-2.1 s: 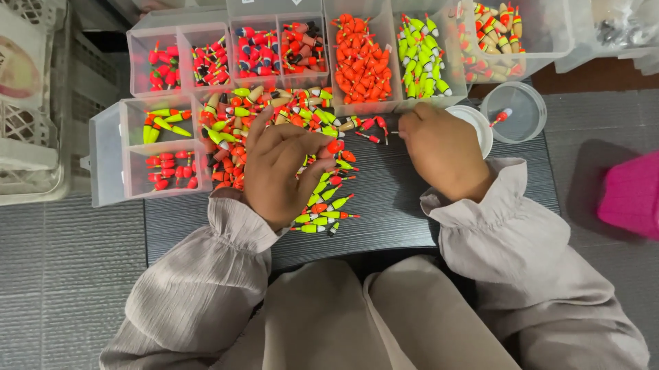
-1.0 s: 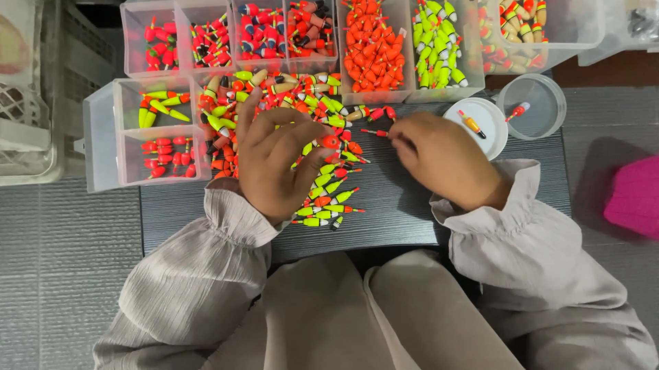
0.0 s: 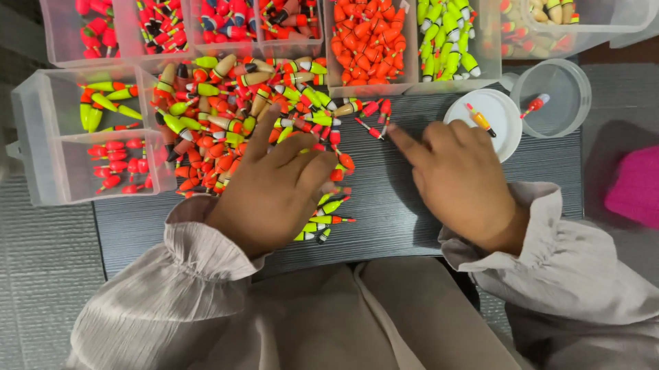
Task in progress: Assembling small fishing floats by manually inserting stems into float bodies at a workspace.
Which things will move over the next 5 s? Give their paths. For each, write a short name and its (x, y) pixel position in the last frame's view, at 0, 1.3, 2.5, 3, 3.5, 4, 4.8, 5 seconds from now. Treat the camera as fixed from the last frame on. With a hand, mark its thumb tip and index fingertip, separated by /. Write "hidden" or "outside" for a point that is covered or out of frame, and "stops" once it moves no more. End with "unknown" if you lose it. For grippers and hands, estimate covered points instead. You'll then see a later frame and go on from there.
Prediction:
orange and brown float body: hidden (338, 169) (345, 160) (354, 177) (338, 214) (344, 225) (324, 175) (326, 174)
red stem with white end and yellow band: (385, 127) (372, 142) (369, 155) (365, 177) (415, 134) (381, 135) stops
left hand: (311, 174)/(329, 162) (329, 164)/(334, 156) (337, 160)/(338, 153) (352, 173)/(347, 168) (326, 220)/(347, 218) (344, 229)/(352, 217) (326, 185)/(327, 170) (324, 184)/(329, 166)
right hand: (420, 159)/(391, 130) (388, 145)/(383, 141) (418, 135)/(413, 126) (377, 177)/(372, 172) (433, 131)/(428, 128) (389, 168)/(394, 160) (394, 167)/(395, 157) (389, 166)/(388, 163)

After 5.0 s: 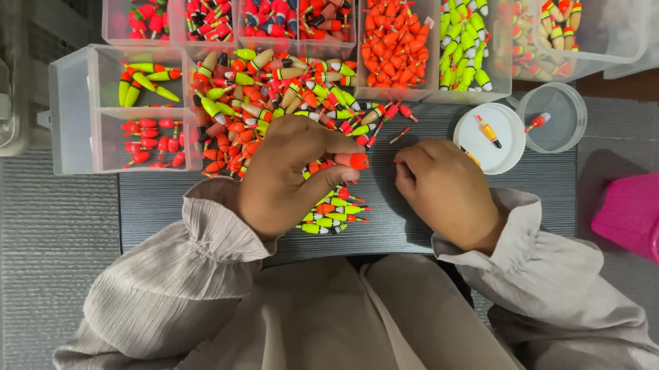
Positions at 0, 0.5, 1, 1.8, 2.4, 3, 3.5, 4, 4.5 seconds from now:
orange and brown float body: (354, 161) (346, 153) (368, 172) (382, 199) (380, 182) (354, 146) (367, 161) (372, 166) (379, 175)
red stem with white end and yellow band: (399, 136) (399, 136) (399, 136) (399, 136) (399, 136) (399, 136) (392, 168) (392, 169) (393, 176)
left hand: (352, 170)/(357, 155) (350, 164)/(349, 148) (367, 176)/(375, 171) (379, 199)/(384, 198) (375, 187)/(373, 179) (348, 152)/(345, 139) (353, 155)/(364, 151) (348, 161)/(368, 159) (343, 179)/(372, 175)
right hand: (403, 166)/(402, 163) (409, 176)/(417, 170) (419, 154)/(396, 148) (398, 195)/(395, 203) (397, 186)/(393, 177) (413, 143)/(406, 125) (425, 171)/(405, 168) (416, 171)/(407, 169) (411, 177)/(402, 172)

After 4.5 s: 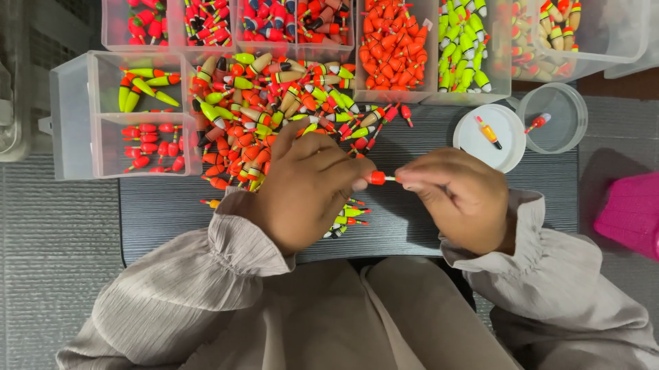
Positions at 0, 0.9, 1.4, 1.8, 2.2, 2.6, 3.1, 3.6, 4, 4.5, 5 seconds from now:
orange and brown float body: (377, 178) (378, 172) (373, 176) (370, 173) (368, 171) (348, 62) hidden hidden hidden hidden hidden
left hand: (342, 182)/(370, 178) (357, 160)/(368, 166) (368, 173)/(366, 172) (372, 186)/(367, 167) (361, 182)/(362, 155) (288, 131)/(279, 81) (262, 127)/(263, 98) (227, 128)/(229, 104) (224, 128)/(227, 103) (324, 147)/(329, 136) (351, 160)/(345, 155)
right hand: (409, 180)/(401, 175) (397, 169)/(394, 167) (387, 177)/(383, 177) (385, 174)/(383, 172) (386, 175)/(385, 176) (375, 67)/(377, 77) (374, 157)/(359, 148) outside (339, 2)/(346, 1) (363, 157)/(359, 141) (357, 162)/(357, 147)

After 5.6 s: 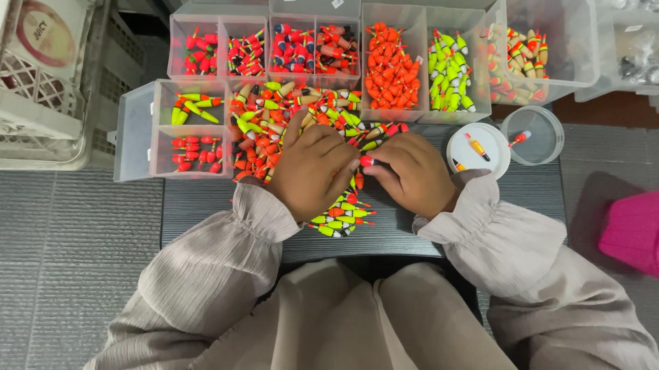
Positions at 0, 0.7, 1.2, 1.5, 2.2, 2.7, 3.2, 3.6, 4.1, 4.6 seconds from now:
left hand: (359, 160)/(355, 157) (358, 158)/(357, 154) (356, 152)/(354, 146) (354, 151)/(351, 146) (321, 82)/(294, 82) (367, 174)/(359, 163) (370, 179)/(361, 171) (369, 179)/(366, 172) stops
right hand: (366, 167)/(367, 152) (368, 161)/(369, 148) (367, 157)/(368, 137) (371, 154)/(369, 142) (379, 172)/(377, 157) (376, 171)/(375, 161) (374, 174)/(371, 166) (377, 177)/(374, 168) stops

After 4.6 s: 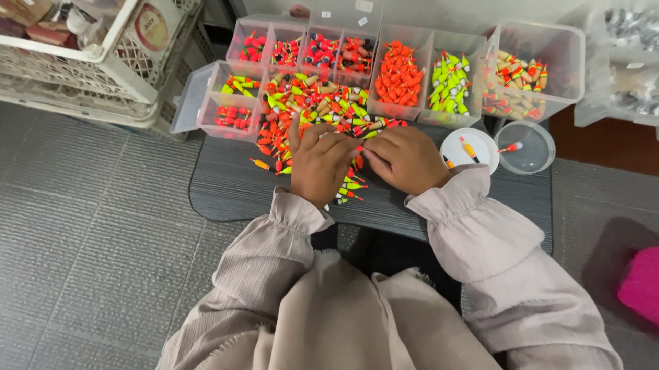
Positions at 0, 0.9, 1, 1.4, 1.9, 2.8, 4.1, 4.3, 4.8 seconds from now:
red and black float: hidden hidden hidden hidden hidden hidden hidden (359, 158) (379, 145)
left hand: (358, 148)/(359, 141) (274, 63)/(276, 68) (283, 57)/(276, 41) (305, 181)/(303, 155) (347, 217)/(314, 158) (351, 193)/(302, 141) (353, 189)/(339, 147) (360, 186)/(342, 142) (380, 149)/(371, 140)
right hand: (366, 153)/(366, 147) (366, 155)/(363, 146) (366, 154)/(364, 148) (333, 203)/(335, 191) (340, 207)/(344, 195) (516, 155)/(514, 150) (368, 169)/(365, 160) (373, 163)/(370, 154) (386, 149)/(382, 144)

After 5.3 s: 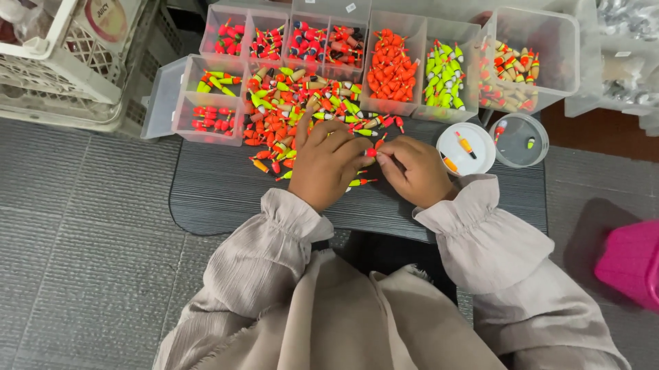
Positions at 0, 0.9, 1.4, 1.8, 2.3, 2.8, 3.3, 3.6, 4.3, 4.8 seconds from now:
left hand: (374, 157)/(368, 144) (370, 157)/(367, 146) (371, 155)/(367, 144) (372, 155)/(367, 143) (373, 157)/(373, 141) (347, 128)/(350, 116) (353, 117)/(346, 76) (358, 156)/(356, 147) (357, 157)/(358, 155) (359, 158)/(360, 156)
right hand: (381, 156)/(376, 155) (379, 156)/(373, 152) (382, 154)/(374, 151) (381, 155)/(374, 151) (382, 152)/(377, 149) (390, 146)/(384, 131) (377, 171)/(375, 153) (373, 160)/(372, 147) (374, 161)/(373, 149) (375, 161)/(374, 153)

